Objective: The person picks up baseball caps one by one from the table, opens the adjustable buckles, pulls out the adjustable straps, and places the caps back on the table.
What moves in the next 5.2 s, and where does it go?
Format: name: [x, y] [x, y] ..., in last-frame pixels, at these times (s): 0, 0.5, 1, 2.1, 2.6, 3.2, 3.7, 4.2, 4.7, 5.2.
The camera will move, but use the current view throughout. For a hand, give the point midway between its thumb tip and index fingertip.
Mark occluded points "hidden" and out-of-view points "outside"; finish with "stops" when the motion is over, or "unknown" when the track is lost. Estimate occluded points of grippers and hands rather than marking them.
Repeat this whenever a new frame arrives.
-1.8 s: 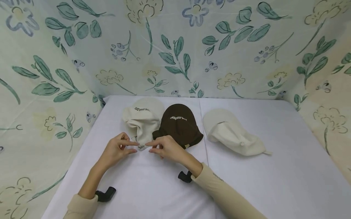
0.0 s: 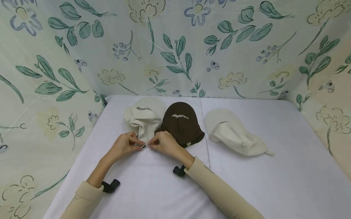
white baseball cap with dark lettering: [144, 119] [144, 119] [144, 118] [144, 116] [154, 136] [158, 137] [157, 138] [157, 139] [155, 139] [154, 140]
left hand: [144, 148] [145, 148] [145, 145] [157, 130] [170, 125] [176, 124] [176, 125] [176, 126] [178, 129] [176, 130]
right hand: [151, 146] [151, 146] [150, 143] [166, 127] [180, 125] [185, 125] [183, 127] [183, 127] [182, 130] [181, 130]

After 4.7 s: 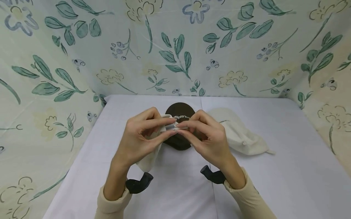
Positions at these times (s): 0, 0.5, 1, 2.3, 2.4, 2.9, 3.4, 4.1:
white baseball cap with dark lettering: [153, 141] [152, 142] [153, 141] [152, 145] [153, 145] [152, 147] [155, 151] [150, 149]
left hand: [177, 129] [175, 130] [176, 127] [170, 125] [171, 126] [168, 128] [169, 131] [164, 125]

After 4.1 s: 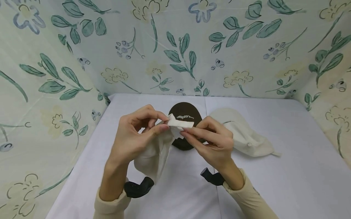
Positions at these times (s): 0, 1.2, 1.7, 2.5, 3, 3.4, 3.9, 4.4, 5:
white baseball cap with dark lettering: [156, 150] [165, 150] [167, 150] [165, 150] [165, 150] [166, 150] [166, 150] [164, 144] [166, 145]
left hand: [170, 126] [176, 124] [176, 123] [177, 127] [176, 125] [181, 127] [180, 123] [165, 114] [171, 116]
right hand: [187, 132] [193, 131] [193, 131] [193, 131] [194, 128] [198, 126] [196, 126] [194, 129] [197, 127]

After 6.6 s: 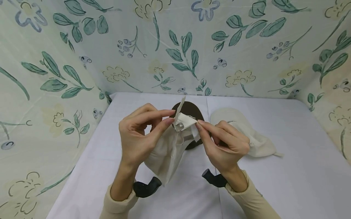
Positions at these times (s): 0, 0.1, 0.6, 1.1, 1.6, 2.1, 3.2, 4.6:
white baseball cap with dark lettering: [167, 149] [167, 149] [167, 150] [167, 149] [174, 146] [177, 148] [174, 144] [175, 141]
left hand: [174, 117] [174, 117] [174, 117] [174, 116] [186, 127] [190, 126] [191, 131] [191, 127]
right hand: [203, 124] [203, 124] [203, 124] [203, 124] [212, 118] [214, 117] [197, 134] [196, 125]

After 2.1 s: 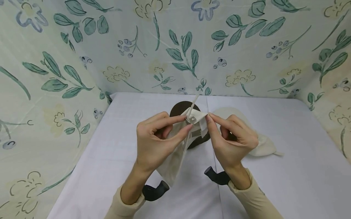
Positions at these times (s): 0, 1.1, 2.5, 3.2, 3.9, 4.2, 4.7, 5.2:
white baseball cap with dark lettering: [177, 147] [175, 143] [175, 140] [176, 142] [178, 134] [179, 130] [180, 134] [180, 135]
right hand: [214, 115] [197, 132] [196, 124] [203, 120] [207, 117] [211, 115] [212, 114] [214, 114]

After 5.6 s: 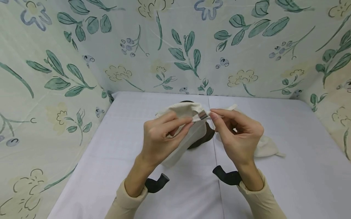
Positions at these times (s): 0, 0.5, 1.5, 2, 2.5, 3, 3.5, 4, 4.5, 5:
white baseball cap with dark lettering: [182, 131] [183, 131] [182, 132] [182, 132] [179, 131] [178, 131] [175, 127] [174, 126] [179, 130] [181, 134]
left hand: [194, 123] [189, 120] [191, 125] [190, 125] [177, 119] [176, 119] [153, 104] [145, 105] [158, 123] [160, 120]
right hand: [217, 113] [212, 120] [205, 128] [204, 130] [207, 128] [206, 128] [211, 126] [212, 123] [216, 121] [217, 120]

